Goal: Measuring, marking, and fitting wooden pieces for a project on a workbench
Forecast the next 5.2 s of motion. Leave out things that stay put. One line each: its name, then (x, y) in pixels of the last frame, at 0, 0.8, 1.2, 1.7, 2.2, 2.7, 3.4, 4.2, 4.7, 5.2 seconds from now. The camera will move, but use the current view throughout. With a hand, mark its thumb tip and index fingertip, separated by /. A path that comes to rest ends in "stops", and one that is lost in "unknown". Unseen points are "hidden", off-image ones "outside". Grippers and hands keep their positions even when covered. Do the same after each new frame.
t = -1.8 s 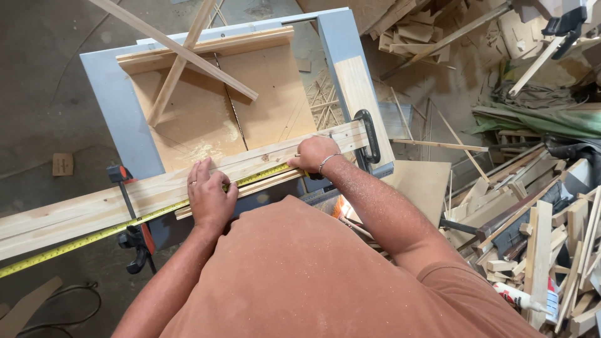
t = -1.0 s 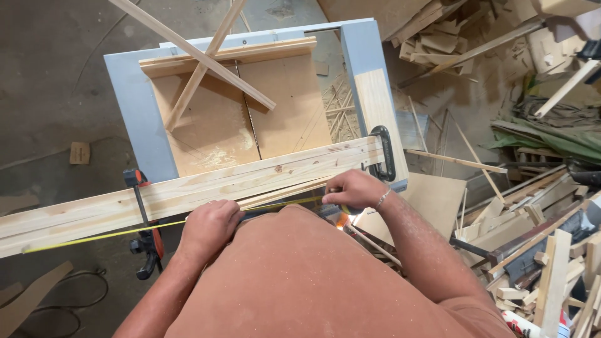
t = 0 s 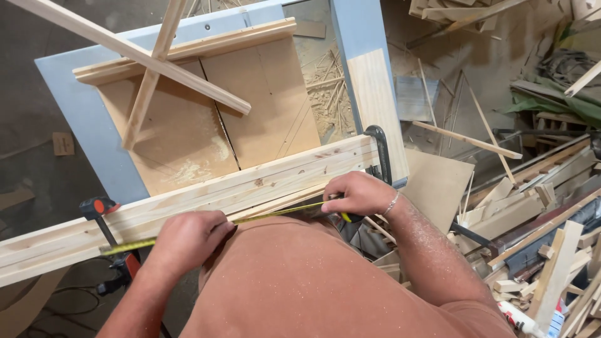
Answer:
yellow tape measure: (291, 210) (274, 184) (250, 191) (282, 171) (269, 170) (255, 177) (252, 172) (246, 172) (228, 181) (232, 180)
red-tipped pencil: hidden hidden hidden hidden hidden (393, 236) (295, 183) (292, 186) (292, 192) (294, 193)
left hand: (227, 227)/(220, 230) (264, 198)/(268, 194) (208, 210)/(205, 214) (248, 183)/(241, 190) (230, 185)/(223, 190) (205, 192)/(195, 193) (196, 194)/(184, 193) (192, 193)/(184, 187) (183, 193)/(172, 196) (177, 195)/(168, 201)
right hand: (324, 209)/(325, 206) (289, 167)/(282, 170) (300, 170)/(293, 193) (323, 164)/(310, 174) (418, 308)/(366, 281) (362, 253)/(321, 241) (289, 186)/(282, 157) (288, 190)/(278, 158) (285, 200)/(276, 160) (286, 200)/(276, 159)

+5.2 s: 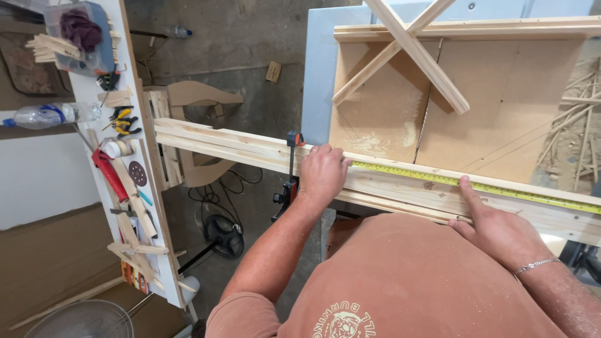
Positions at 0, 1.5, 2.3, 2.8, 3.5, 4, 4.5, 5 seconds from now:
yellow tape measure: (404, 173) (403, 172) (402, 169) (402, 169) (400, 169) (399, 168) (407, 175) (384, 199)
red-tipped pencil: (463, 221) (462, 219) (500, 201) (497, 168) (495, 167) (494, 167) (525, 173) (505, 223)
left hand: (348, 160)/(339, 161) (341, 160)/(342, 159) (343, 158)/(346, 155) (344, 159)/(345, 154) (343, 158)/(344, 153) (343, 158)/(343, 153) (351, 167)/(350, 160) (342, 195)/(335, 190)
right hand: (451, 223)/(462, 176) (450, 223)/(460, 175) (484, 201)/(480, 175) (479, 164)/(476, 160) (480, 158)/(474, 168) (478, 159)/(473, 169) (511, 162)/(501, 166) (494, 215)/(492, 205)

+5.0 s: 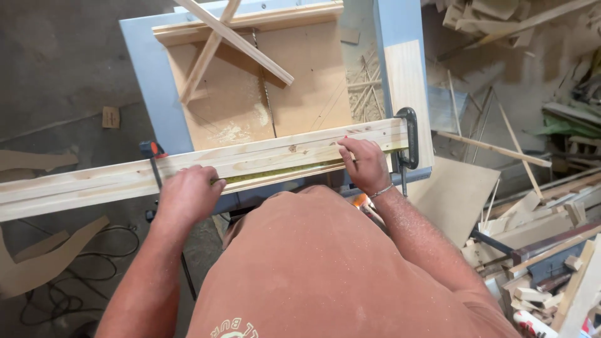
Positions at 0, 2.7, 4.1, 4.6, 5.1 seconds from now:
clamped bundle of long pine boards: (178, 170) (178, 170) (165, 155) (171, 141) (180, 151)
left hand: (223, 184)/(216, 185) outside outside/(23, 180) outside/(9, 145) (22, 201)/(59, 167)
right hand: (341, 148)/(337, 142) (277, 252)/(263, 234) (422, 92)/(416, 118) (399, 106)/(398, 112) (392, 122)/(392, 126)

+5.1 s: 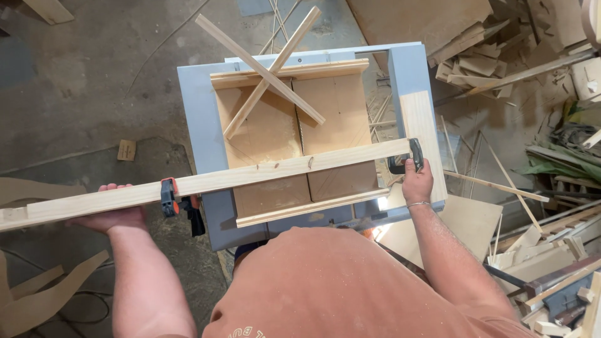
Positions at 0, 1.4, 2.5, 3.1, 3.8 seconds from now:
X-shaped wooden cross: (269, 77) (269, 77) (306, 68) (347, 91) (354, 95)
red-tipped pencil: hidden (392, 160) (404, 216) (361, 148) hidden
left hand: (65, 228)/(103, 195) (68, 256)/(54, 253) (308, 105)/(309, 103) (345, 122)/(346, 117) (333, 170)/(328, 153)
right hand: (410, 159)/(409, 163) (383, 154)/(384, 155) (391, 212)/(389, 212) (352, 152)/(345, 139) (372, 152)/(388, 153)

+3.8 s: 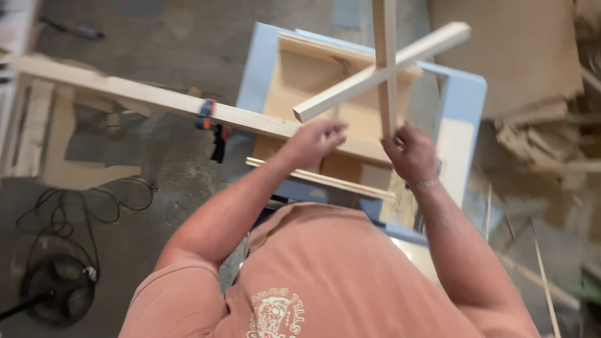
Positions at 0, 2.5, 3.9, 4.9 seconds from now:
X-shaped wooden cross: (385, 69) (292, 83) (299, 81) (299, 81)
red-tipped pencil: hidden hidden (369, 177) (424, 182)
metal try square: hidden outside (364, 129) (394, 158)
left hand: (343, 138)/(346, 126) outside (345, 186)/(351, 171) (384, 144)/(376, 151)
right hand: (386, 139)/(401, 146) (309, 149)/(318, 177) (358, 173)/(354, 180) (410, 175)/(405, 186)

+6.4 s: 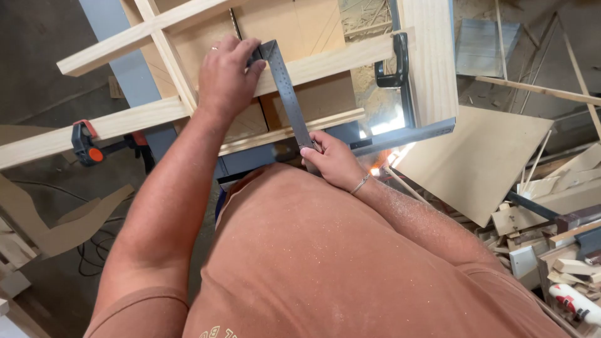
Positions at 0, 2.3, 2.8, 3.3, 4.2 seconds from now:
red-tipped pencil: (316, 145) (291, 69) (294, 71) (291, 75) (289, 76)
metal try square: (288, 99) hidden (278, 122) stops
right hand: (305, 149)/(301, 148) (284, 67)/(282, 78) (284, 71)/(281, 76) (280, 75)/(277, 76) (277, 77)/(274, 76)

